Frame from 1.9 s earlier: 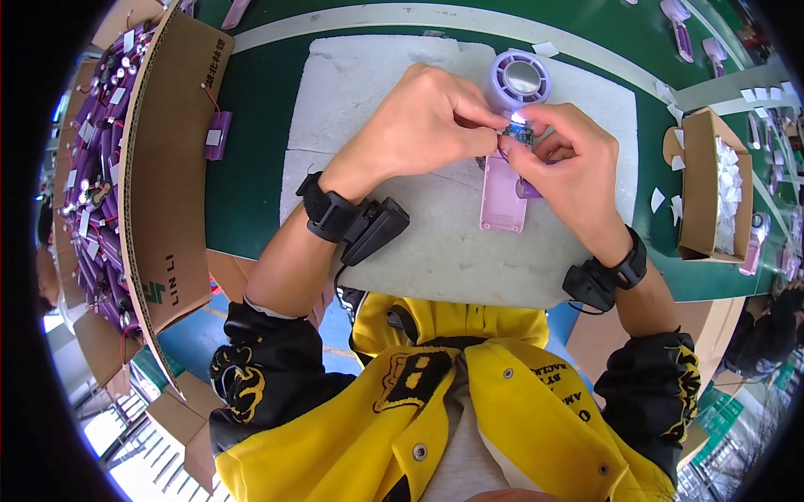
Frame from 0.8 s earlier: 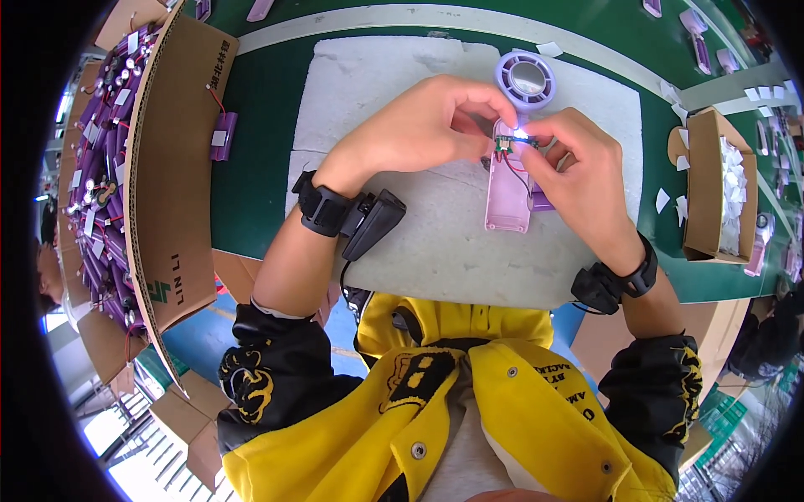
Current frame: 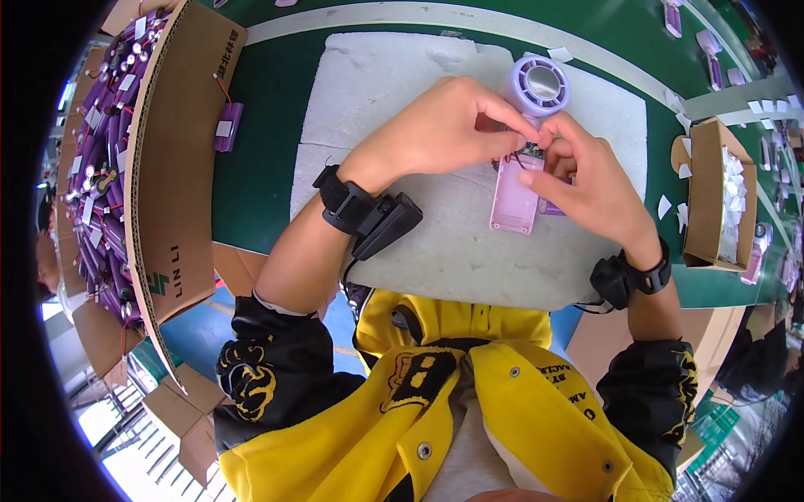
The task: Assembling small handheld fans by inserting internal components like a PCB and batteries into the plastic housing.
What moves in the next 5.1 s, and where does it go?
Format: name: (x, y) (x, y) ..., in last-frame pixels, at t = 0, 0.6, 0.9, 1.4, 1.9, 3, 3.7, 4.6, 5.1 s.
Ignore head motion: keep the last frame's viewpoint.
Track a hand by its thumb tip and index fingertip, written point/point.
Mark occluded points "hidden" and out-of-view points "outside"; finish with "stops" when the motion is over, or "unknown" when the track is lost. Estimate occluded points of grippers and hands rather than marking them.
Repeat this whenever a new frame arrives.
lilac handheld fan housing: (526, 148) (506, 116) (505, 115) (507, 117) (507, 117) (512, 116) (512, 116) (509, 114) (508, 111)
purple battery pack: (551, 205) (555, 149) (552, 150) (551, 150) (553, 151) (561, 151) (559, 149) (560, 149) (550, 179)
small green circuit board: (529, 151) (506, 109) (506, 109) (508, 110) (508, 110) (514, 108) (514, 107) stops
small white backing paper: hidden (562, 146) (560, 142) (560, 139) (561, 143) (670, 74) hidden hidden hidden
left hand: (510, 142)/(536, 135) (488, 123)/(523, 102) (485, 124)/(520, 100) (485, 124)/(521, 100) (486, 125)/(522, 104) (491, 123)/(523, 103) (488, 120)/(527, 100) (491, 123)/(520, 103) (491, 118)/(521, 97)
right hand: (528, 179)/(542, 152) (562, 159)/(564, 133) (564, 162)/(567, 146) (568, 161)/(569, 155) (568, 159)/(568, 147) (649, 102)/(654, 92) (559, 171)/(562, 141) (546, 163)/(545, 129) (548, 179)/(530, 152)

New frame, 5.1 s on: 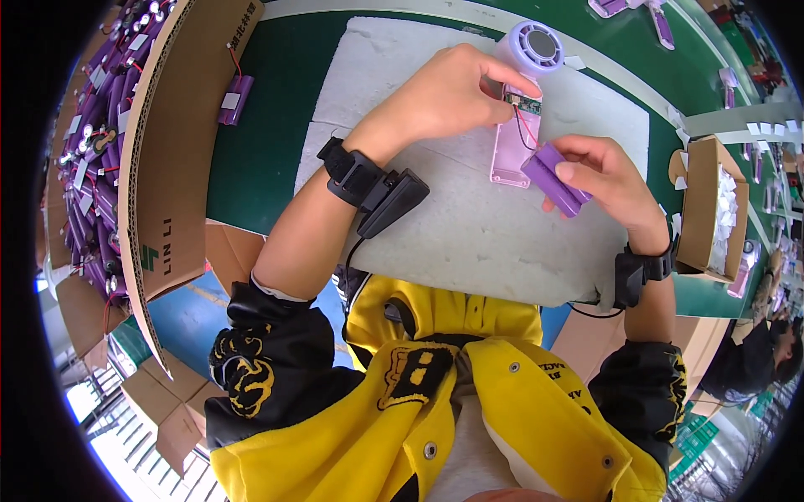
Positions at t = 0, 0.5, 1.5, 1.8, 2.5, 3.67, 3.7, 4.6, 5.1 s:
lilac handheld fan housing: (520, 110) (522, 109) (521, 108) (522, 109) (522, 105) (525, 96) (526, 95) (537, 129) outside
lilac handheld fan housing: hidden hidden hidden hidden (630, 25) (630, 25) (630, 25) (630, 25) (643, 39)
purple battery pack: (557, 179) (562, 177) (529, 165) (522, 157) (523, 151) (515, 136) (514, 136) (526, 177) outside
small green circuit board: (523, 103) (521, 101) (526, 107) (528, 108) (528, 107) (516, 98) (514, 97) (522, 136) hidden
left hand: (503, 116)/(533, 99) (515, 121)/(534, 96) (512, 112)/(534, 95) (512, 108)/(537, 95) (505, 108)/(539, 94) (506, 138)/(526, 107) (504, 137)/(525, 103) (514, 166)/(540, 130) (507, 94)/(510, 74)
right hand: (556, 179)/(538, 152) (580, 236)/(541, 109) (530, 208)/(527, 125) (522, 193)/(528, 119) (525, 193)/(529, 143) (503, 171)/(533, 131) (502, 170)/(531, 131) (520, 196)/(529, 150) (611, 50)/(633, 40)

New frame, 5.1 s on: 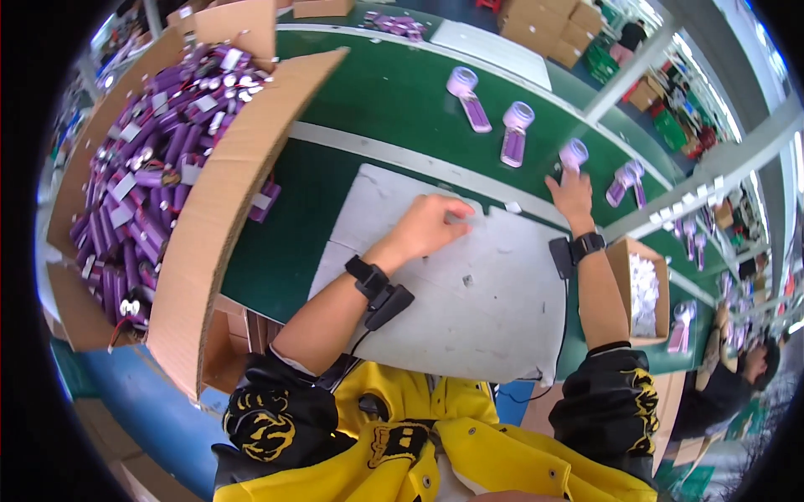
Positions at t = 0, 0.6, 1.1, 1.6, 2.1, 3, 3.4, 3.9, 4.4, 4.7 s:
lilac handheld fan housing: (572, 169) (504, 218) (489, 241) (482, 238) (482, 238) (485, 254) stops
purple battery pack: (264, 201) (264, 201) (262, 204) (377, 236) (516, 273) (504, 272) stops
small green circuit board: hidden (492, 235) (468, 249) (468, 249) (465, 252) (460, 256) (465, 263) stops
left hand: (464, 229)/(467, 213) (426, 165)/(413, 132) (318, 162)/(290, 140) (344, 134)/(353, 121) (489, 272)/(492, 260) (449, 267)/(472, 252) (452, 271)/(469, 258) (460, 275)/(471, 261) (462, 274)/(475, 260) (460, 271)/(479, 263)
right hand: (547, 183)/(565, 170) (520, 248)/(533, 251) (499, 249)/(506, 265) (498, 241)/(504, 245) (486, 275)/(497, 263) (482, 270)/(490, 260) (479, 269)/(488, 260) stops

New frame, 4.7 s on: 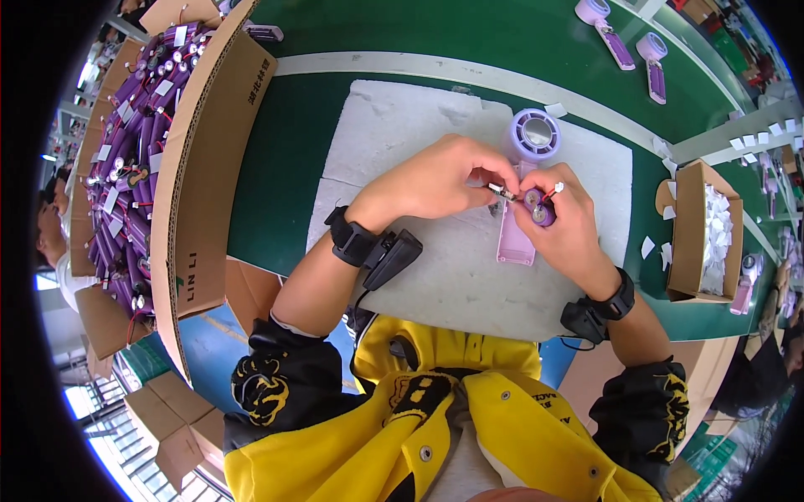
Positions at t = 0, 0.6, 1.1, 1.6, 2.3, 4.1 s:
purple battery pack: (540, 208) (538, 218) (563, 202) (562, 209) (535, 214) (544, 215)
small green circuit board: (501, 192) (500, 195) (499, 177) (493, 172) hidden (490, 186)
left hand: (493, 201)/(516, 190) (500, 207)/(516, 202) (496, 196)/(514, 181) (495, 195)/(510, 180) (513, 191)/(511, 192) (482, 207)/(493, 188)
right hand: (515, 203)/(524, 188) (518, 209)/(523, 194) (542, 181)/(542, 182) (535, 188)/(532, 193) (509, 209)/(526, 198) (512, 212)/(517, 209)

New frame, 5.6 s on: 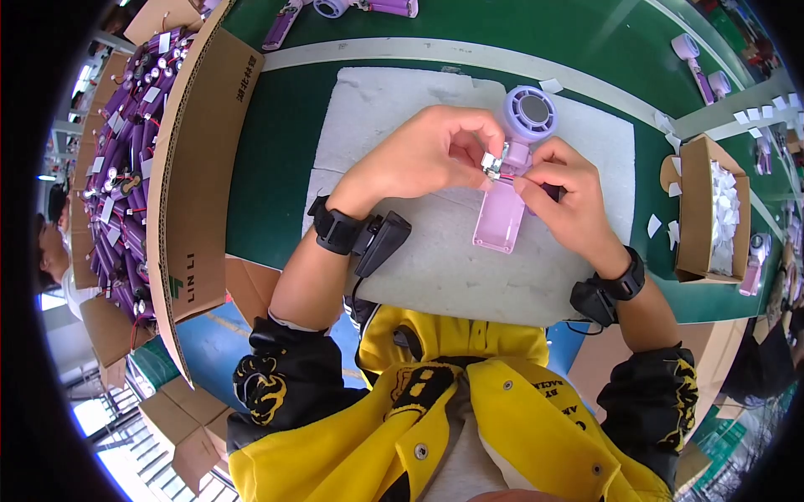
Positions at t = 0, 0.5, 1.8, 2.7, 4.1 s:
small green circuit board: (494, 163) (502, 158) (521, 161) stops
left hand: (486, 188)/(498, 160) (487, 183)/(503, 157) (499, 172)/(515, 150) (506, 183)/(515, 156) (501, 177)/(507, 154)
right hand: (517, 187)/(524, 188) (512, 194)/(521, 189) (520, 174)/(530, 149) (521, 171)/(528, 151) (527, 171)/(536, 163)

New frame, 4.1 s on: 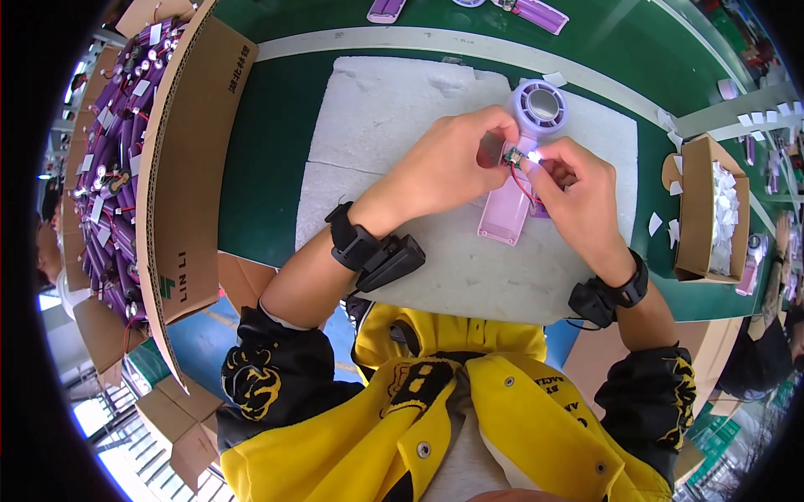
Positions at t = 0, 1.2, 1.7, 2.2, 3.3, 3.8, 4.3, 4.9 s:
lilac handheld fan housing: (520, 166) (520, 166) (519, 165) (520, 164) (499, 141) stops
purple battery pack: (540, 207) (540, 207) (540, 207) (540, 207) (548, 169) stops
small green circuit board: (521, 158) (520, 160) (522, 160) (522, 161) (499, 139) stops
left hand: (501, 170)/(507, 147) (499, 174)/(521, 148) (497, 166)/(528, 146) (498, 159)/(526, 151) (484, 158)/(512, 132) stops
right hand: (527, 164)/(536, 157) (530, 170)/(535, 153) (529, 170)/(534, 152) (529, 169)/(536, 151) (556, 181)/(560, 161) (558, 180)/(559, 172) (559, 176)/(561, 166) (560, 181)/(565, 171)

